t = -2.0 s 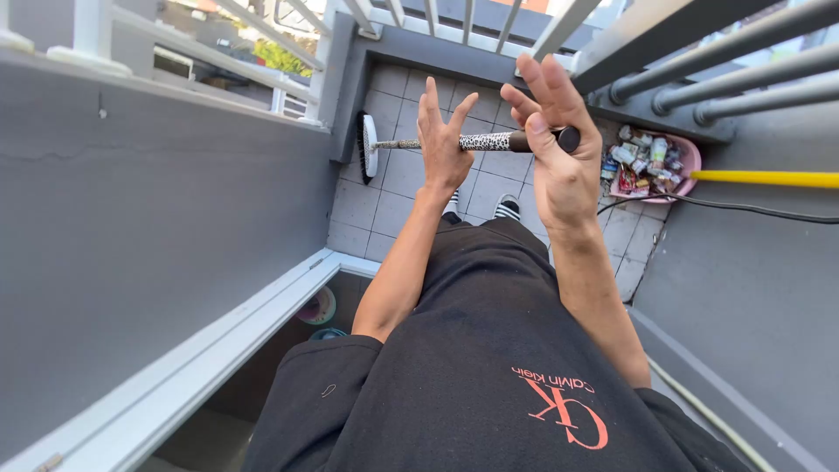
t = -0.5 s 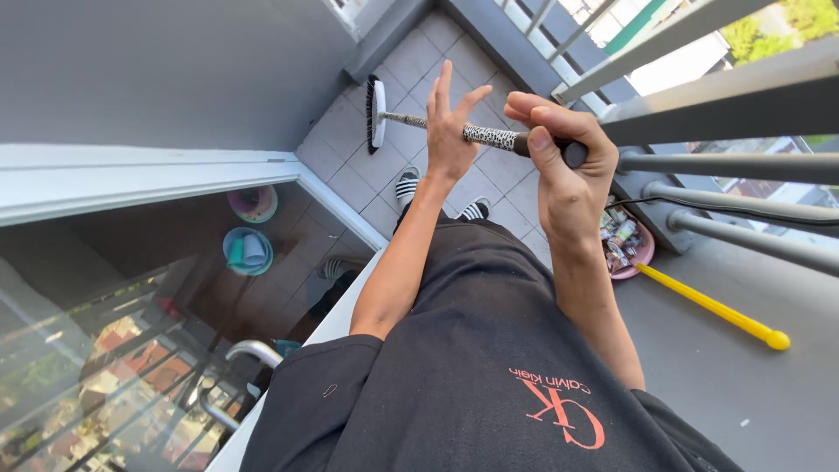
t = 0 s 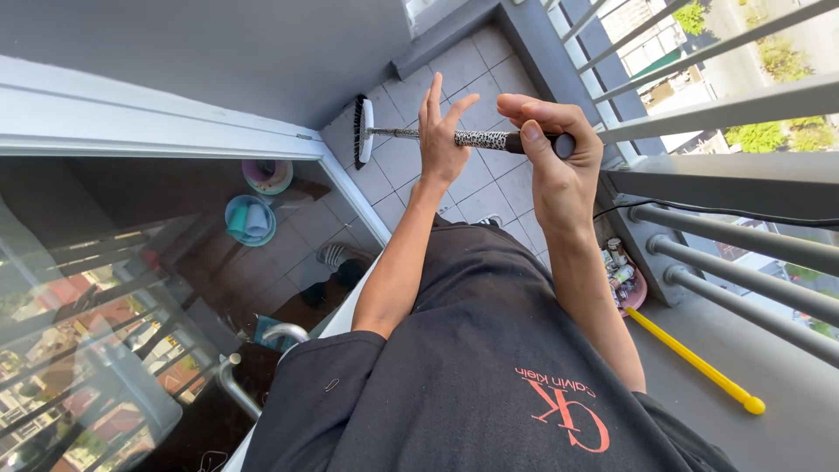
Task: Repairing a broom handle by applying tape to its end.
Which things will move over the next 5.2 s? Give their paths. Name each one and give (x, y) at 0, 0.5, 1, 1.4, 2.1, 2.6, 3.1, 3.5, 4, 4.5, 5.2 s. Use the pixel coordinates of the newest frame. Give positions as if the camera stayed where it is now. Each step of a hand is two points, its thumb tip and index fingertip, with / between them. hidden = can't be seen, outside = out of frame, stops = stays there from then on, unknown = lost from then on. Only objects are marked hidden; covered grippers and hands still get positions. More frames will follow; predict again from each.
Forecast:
broom with patterned handle and white head: (467, 138) (441, 128) (439, 118) (398, 118) (419, 117) (443, 123) (472, 127) (501, 130) (493, 152) (513, 195) (561, 256)
left hand: (461, 133)/(476, 98) (451, 131)/(463, 95) (455, 123)/(476, 96) (415, 118)/(427, 97) (450, 118)/(455, 93) (459, 128)/(483, 111) (483, 139)/(508, 120) (499, 142)/(536, 131) (486, 154)/(515, 140) (498, 189)/(524, 169) (539, 240)/(569, 230)
right hand: (526, 123)/(526, 113) (466, 111)/(464, 110) (464, 96)/(466, 89) (418, 87)/(418, 70) (406, 101)/(407, 99) (465, 107)/(469, 106) (491, 116)/(489, 112) (544, 140)/(551, 136) (515, 171)/(543, 141) (555, 231)/(586, 206) (609, 306)/(645, 286)

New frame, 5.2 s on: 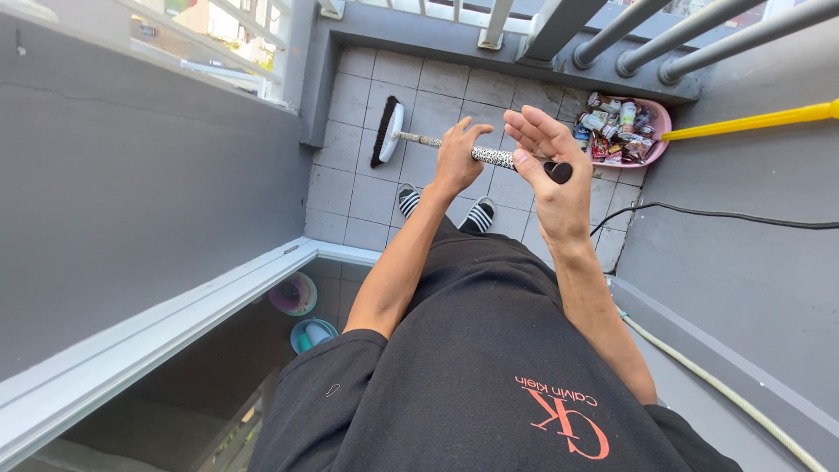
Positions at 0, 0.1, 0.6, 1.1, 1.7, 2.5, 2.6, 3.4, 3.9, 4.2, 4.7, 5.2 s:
broom with patterned handle and white head: (481, 153) (494, 153) (557, 149) (563, 144) (449, 121) (390, 107) (392, 101) (372, 93) (343, 100) (351, 106) (354, 99) (356, 97)
left hand: (478, 157)/(490, 127) (489, 158)/(504, 126) (562, 147)/(567, 125) (550, 148)/(576, 105) (450, 132)/(473, 97) (414, 120)/(422, 88) (420, 114)/(429, 86) (409, 113)/(422, 73) (369, 114)/(380, 83) (388, 106)/(391, 86) (394, 117)/(410, 79) (383, 102)/(394, 80)
right hand: (516, 154)/(525, 111) (533, 156)/(540, 109) (593, 159)/(589, 113) (610, 152)/(621, 104) (483, 110)/(484, 76) (370, 81)/(366, 52) (366, 76)/(361, 41) (341, 61)/(336, 30) (331, 83)/(327, 58) (329, 87)/(323, 61) (311, 81)/(307, 64) (349, 98)/(345, 78)

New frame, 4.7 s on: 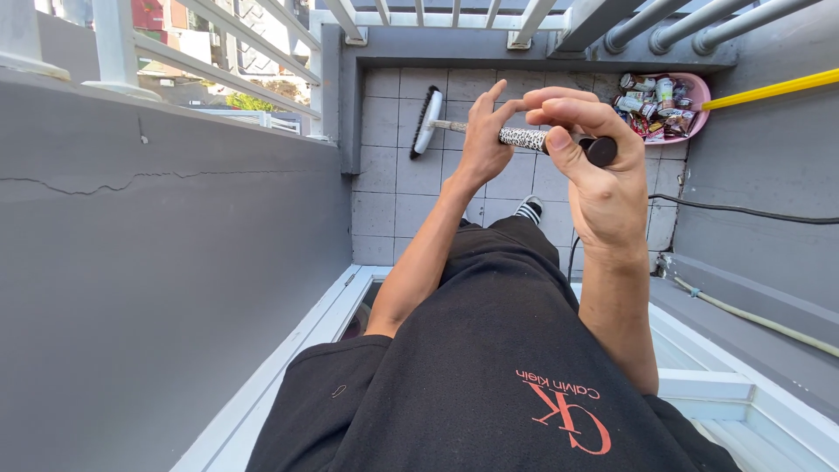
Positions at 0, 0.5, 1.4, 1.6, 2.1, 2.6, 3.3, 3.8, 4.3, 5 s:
broom with patterned handle and white head: (509, 135) (485, 130) (603, 133) (601, 133) (640, 140) (730, 148) (686, 139) (751, 132) (792, 126) (682, 104)
left hand: (507, 141)/(528, 102) (482, 127)/(495, 103) (579, 140)/(608, 110) (572, 138)/(601, 110) (615, 134)/(622, 116) (679, 150)/(702, 118) (631, 145)/(656, 117) (705, 126)/(715, 104) (736, 124)/(753, 105) (629, 119)/(665, 93)
right hand: (548, 134)/(547, 118) (532, 139)/(528, 119) (691, 136)/(689, 124) (703, 137)/(701, 124) (728, 150)/(734, 118) outside (815, 133)/(814, 114) outside outside (811, 95)/(825, 64)

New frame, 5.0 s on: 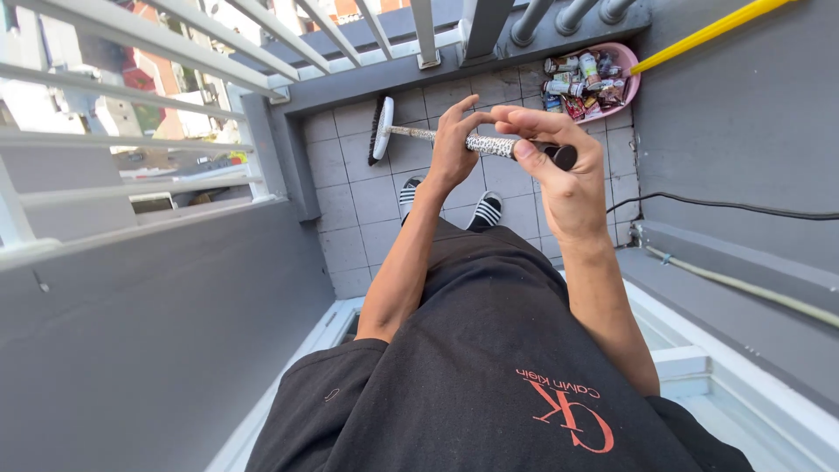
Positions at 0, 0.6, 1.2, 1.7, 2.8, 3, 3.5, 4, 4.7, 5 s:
broom with patterned handle and white head: (476, 143) (475, 148) (435, 155) (442, 164) (485, 178) (479, 184) (520, 212) (519, 199) (511, 141) (525, 127)
left hand: (474, 145)/(493, 118) (486, 152)/(506, 128) (449, 159)/(468, 143) (456, 167)/(473, 147) (492, 171)/(507, 157) (489, 177)/(499, 163) (533, 205)/(545, 185) (529, 192)/(544, 173) (512, 147)/(535, 130) (537, 157)/(564, 119)
right hand: (516, 145)/(513, 119) (485, 153)/(486, 127) (445, 161)/(447, 140) (449, 173)/(449, 150) (529, 197)/(533, 174) (512, 199)/(518, 173) (542, 234)/(550, 212) (549, 230)/(556, 208) (540, 135)/(550, 111) (539, 112)/(556, 83)

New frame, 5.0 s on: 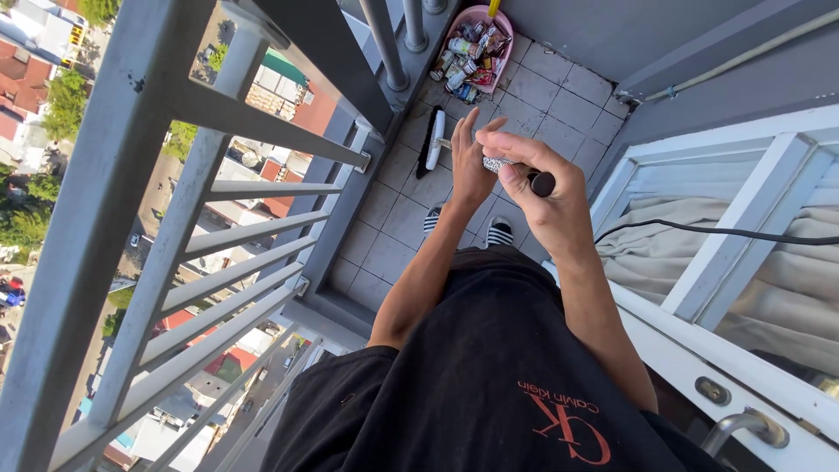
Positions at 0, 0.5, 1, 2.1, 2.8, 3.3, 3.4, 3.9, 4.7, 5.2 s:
broom with patterned handle and white head: (490, 163) (479, 158) (491, 159) (519, 175) (653, 251) (715, 288) (718, 295) (688, 282) (588, 264) (574, 293)
left hand: (513, 158)/(503, 120) (478, 167)/(492, 116) (495, 166)/(514, 133) (503, 180)/(527, 168) (616, 241)/(647, 239) (679, 282)/(694, 262) (685, 294)/(693, 270) (663, 289)/(676, 261) (565, 259)/(595, 244) (576, 294)/(593, 277)
right hand: (501, 166)/(491, 139) (508, 159)/(511, 129) (522, 159)/(527, 132) (568, 182)/(575, 153) (734, 292)/(784, 267) (783, 338)/(824, 321) (790, 342)/(828, 327) (719, 319)/(732, 310) (620, 315)/(643, 312) (568, 328)/(571, 330)

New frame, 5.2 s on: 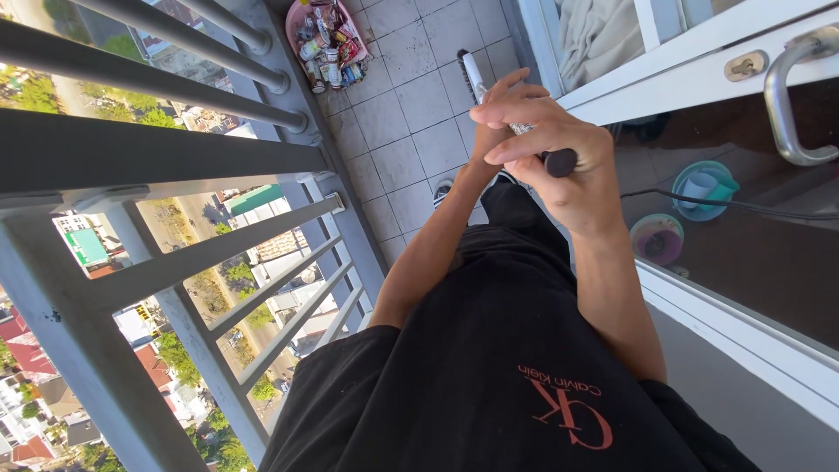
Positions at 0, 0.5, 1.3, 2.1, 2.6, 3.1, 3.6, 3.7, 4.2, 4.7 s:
broom with patterned handle and white head: (518, 126) (523, 126) (700, 91) (666, 111) (707, 96) (634, 124) (683, 95) (672, 96) (530, 117) (541, 100)
left hand: (546, 124)/(544, 95) (521, 131)/(532, 99) (667, 104)/(676, 88) (635, 112)/(646, 92) (687, 105)/(684, 81) (598, 125)/(615, 96) (658, 105)/(663, 82) (655, 100)/(652, 96) (530, 117)/(534, 97) (543, 101)/(554, 74)
right hand: (505, 160)/(496, 160) (557, 136)/(563, 103) (756, 86)/(785, 22) (755, 89)/(781, 57) (757, 95)/(772, 59) (720, 108)/(743, 51) (723, 98)/(744, 36) (686, 96)/(704, 38) (559, 94)/(558, 61) (566, 69)/(567, 30)

